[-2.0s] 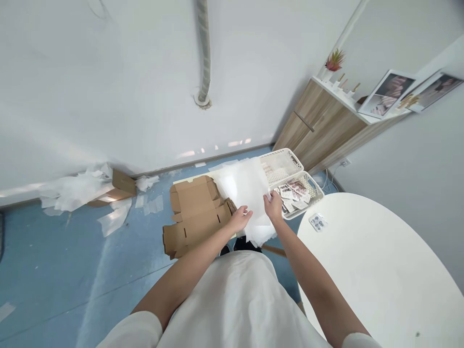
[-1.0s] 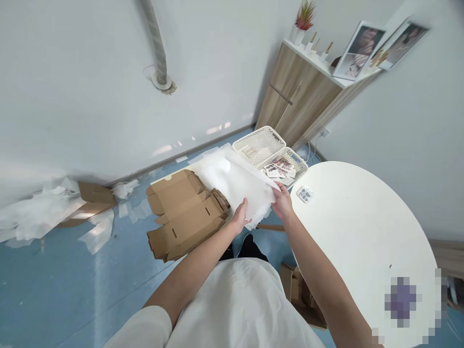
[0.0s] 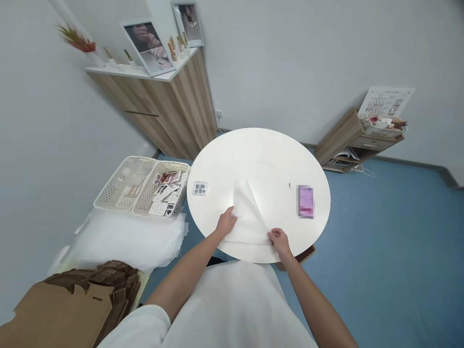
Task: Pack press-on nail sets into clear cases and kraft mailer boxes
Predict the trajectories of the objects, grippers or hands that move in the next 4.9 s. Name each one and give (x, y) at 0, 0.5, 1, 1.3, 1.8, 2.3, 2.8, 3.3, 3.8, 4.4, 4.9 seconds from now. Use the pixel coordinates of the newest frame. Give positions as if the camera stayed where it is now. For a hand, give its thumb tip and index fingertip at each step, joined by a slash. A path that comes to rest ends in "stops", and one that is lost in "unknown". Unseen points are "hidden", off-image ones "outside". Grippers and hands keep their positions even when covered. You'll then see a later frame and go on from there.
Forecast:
white foam wrapping sheet: (248, 217) (252, 213) (253, 210) (253, 208) (249, 212) stops
clear case of press-on nails: (200, 189) (200, 189) (200, 189) (200, 189) (200, 189) (200, 190) (233, 201) (251, 224) (251, 226) stops
left hand: (236, 218)/(234, 207) (236, 216)/(230, 203) (238, 227)/(239, 217) (238, 230)/(239, 218) (196, 206)/(188, 194) (194, 200)/(194, 190) (223, 210)/(227, 200) (241, 235)/(245, 221) (239, 235)/(240, 219) (239, 242)/(241, 225) (230, 230)/(240, 227)
right hand: (269, 233)/(273, 232) (261, 234)/(258, 223) (267, 229)/(262, 220) (265, 228)/(265, 218) (212, 200)/(214, 197) (203, 195)/(208, 189) (244, 214)/(241, 203) (265, 238)/(258, 226) (254, 241)/(253, 222) (254, 232)/(249, 229) (255, 236)/(249, 226)

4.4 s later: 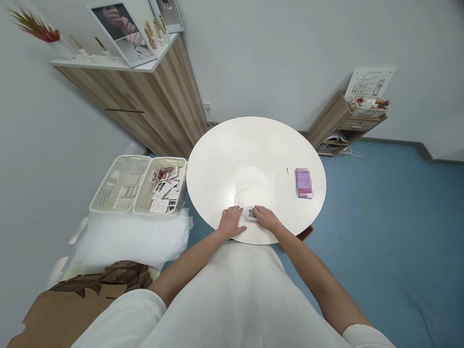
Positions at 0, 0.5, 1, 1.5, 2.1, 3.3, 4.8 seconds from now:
white foam wrapping sheet: (252, 201) (253, 201) (250, 197) (243, 200) (242, 201) (240, 200) (245, 205)
clear case of press-on nails: (252, 213) (253, 213) (251, 215) (249, 220) (246, 222) hidden hidden
left hand: (245, 228)/(245, 212) (235, 218)/(244, 214) (236, 221)/(238, 221) (242, 224)/(250, 217) (239, 230)/(243, 224) (238, 204)/(237, 209) (239, 216)/(242, 214)
right hand: (258, 217)/(253, 215) (260, 220)/(252, 212) (256, 224)/(250, 216) (256, 228)/(249, 216) (256, 229)/(250, 220) (253, 199)/(253, 203) (249, 214)/(249, 213)

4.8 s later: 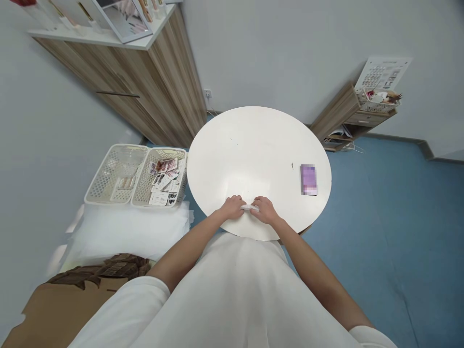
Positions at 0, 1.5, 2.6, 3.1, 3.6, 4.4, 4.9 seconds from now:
white foam wrapping sheet: (247, 200) (247, 195) (242, 193) (243, 194) (249, 191) stops
left hand: (241, 211)/(244, 209) (242, 213)/(251, 204) (245, 219)/(247, 204) (235, 193)/(230, 193) (247, 202)/(245, 202) (246, 206)/(250, 202) (247, 206)/(251, 197)
right hand: (251, 210)/(251, 208) (260, 199)/(268, 194) (252, 204)/(251, 193) (251, 206)/(250, 193) (250, 206)/(249, 194) (253, 198)/(252, 193) (252, 208)/(248, 194)

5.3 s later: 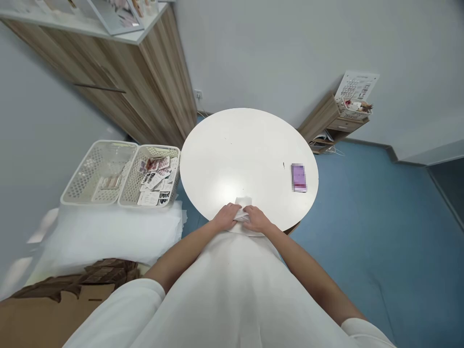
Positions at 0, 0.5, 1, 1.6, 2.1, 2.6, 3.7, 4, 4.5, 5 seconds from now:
white foam wrapping sheet: (243, 209) (243, 206) (243, 203) (241, 202) (203, 181) (195, 172) stops
left hand: (238, 222)/(243, 210) (238, 207)/(238, 202) (231, 204)/(230, 202) (236, 207)/(233, 205) (197, 189)/(195, 185) (194, 185)/(188, 175) (192, 237)/(188, 227) (165, 270)/(161, 252) outside/(85, 337) outside
right hand: (245, 223)/(243, 213) (248, 203)/(247, 200) (257, 207)/(259, 198) (248, 209)/(249, 204) (209, 189)/(212, 183) (201, 178)/(204, 174) (211, 215)/(209, 209) (198, 230)/(194, 226) (134, 295)/(120, 290) (111, 307)/(104, 301)

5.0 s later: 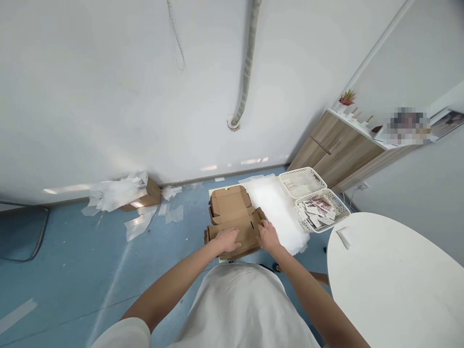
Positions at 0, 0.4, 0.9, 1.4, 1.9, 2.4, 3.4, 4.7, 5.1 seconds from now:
kraft cardboard mailer box: (233, 220) (233, 221) (234, 220) (235, 220) (237, 219) (242, 216) (356, 262) (393, 326) (393, 320)
left hand: (240, 246)/(239, 237) (243, 248)/(241, 238) (244, 248)/(242, 242) (241, 235)/(240, 239) (240, 235)/(242, 237) (247, 242)/(246, 233) (312, 252)/(311, 250) (360, 324)/(377, 316) (363, 313)/(387, 304)
right hand: (259, 237)/(257, 230) (257, 232)/(257, 222) (263, 226)/(263, 219) (249, 252)/(248, 246) (269, 220)/(269, 217) (270, 218)/(269, 209) (397, 317)/(396, 312) outside outside

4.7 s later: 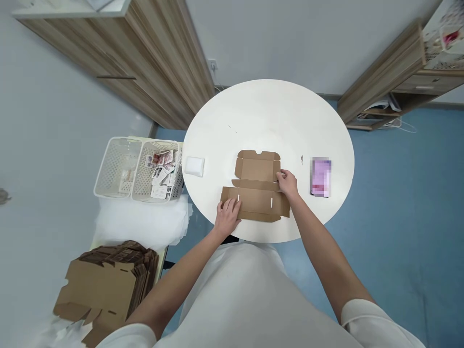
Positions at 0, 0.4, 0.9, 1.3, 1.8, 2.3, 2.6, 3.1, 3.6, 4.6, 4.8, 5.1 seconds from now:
kraft cardboard mailer box: (256, 189) (250, 191) (244, 195) (238, 196) (237, 196) (235, 197) (236, 197) (235, 197) (234, 199) (239, 198) (238, 199) (245, 200)
left hand: (238, 220)/(242, 202) (235, 213)/(238, 190) (231, 216)/(239, 192) (218, 215)/(207, 192) (218, 209)/(213, 193) (218, 208)/(214, 197) (215, 206)/(211, 195) (220, 210)/(217, 198) (217, 209)/(218, 205) (225, 226)/(226, 194) (229, 227)/(229, 194) (233, 230)/(231, 197)
right hand: (278, 175)/(278, 172) (274, 186)/(272, 192) (251, 222)/(256, 196) (249, 223)/(251, 199) (249, 223)/(249, 198) (247, 223)/(248, 197) (247, 223)/(249, 196) (243, 225)/(245, 197) (240, 231)/(244, 200) (264, 214)/(273, 206) (257, 213)/(263, 205) (260, 219)/(262, 217)

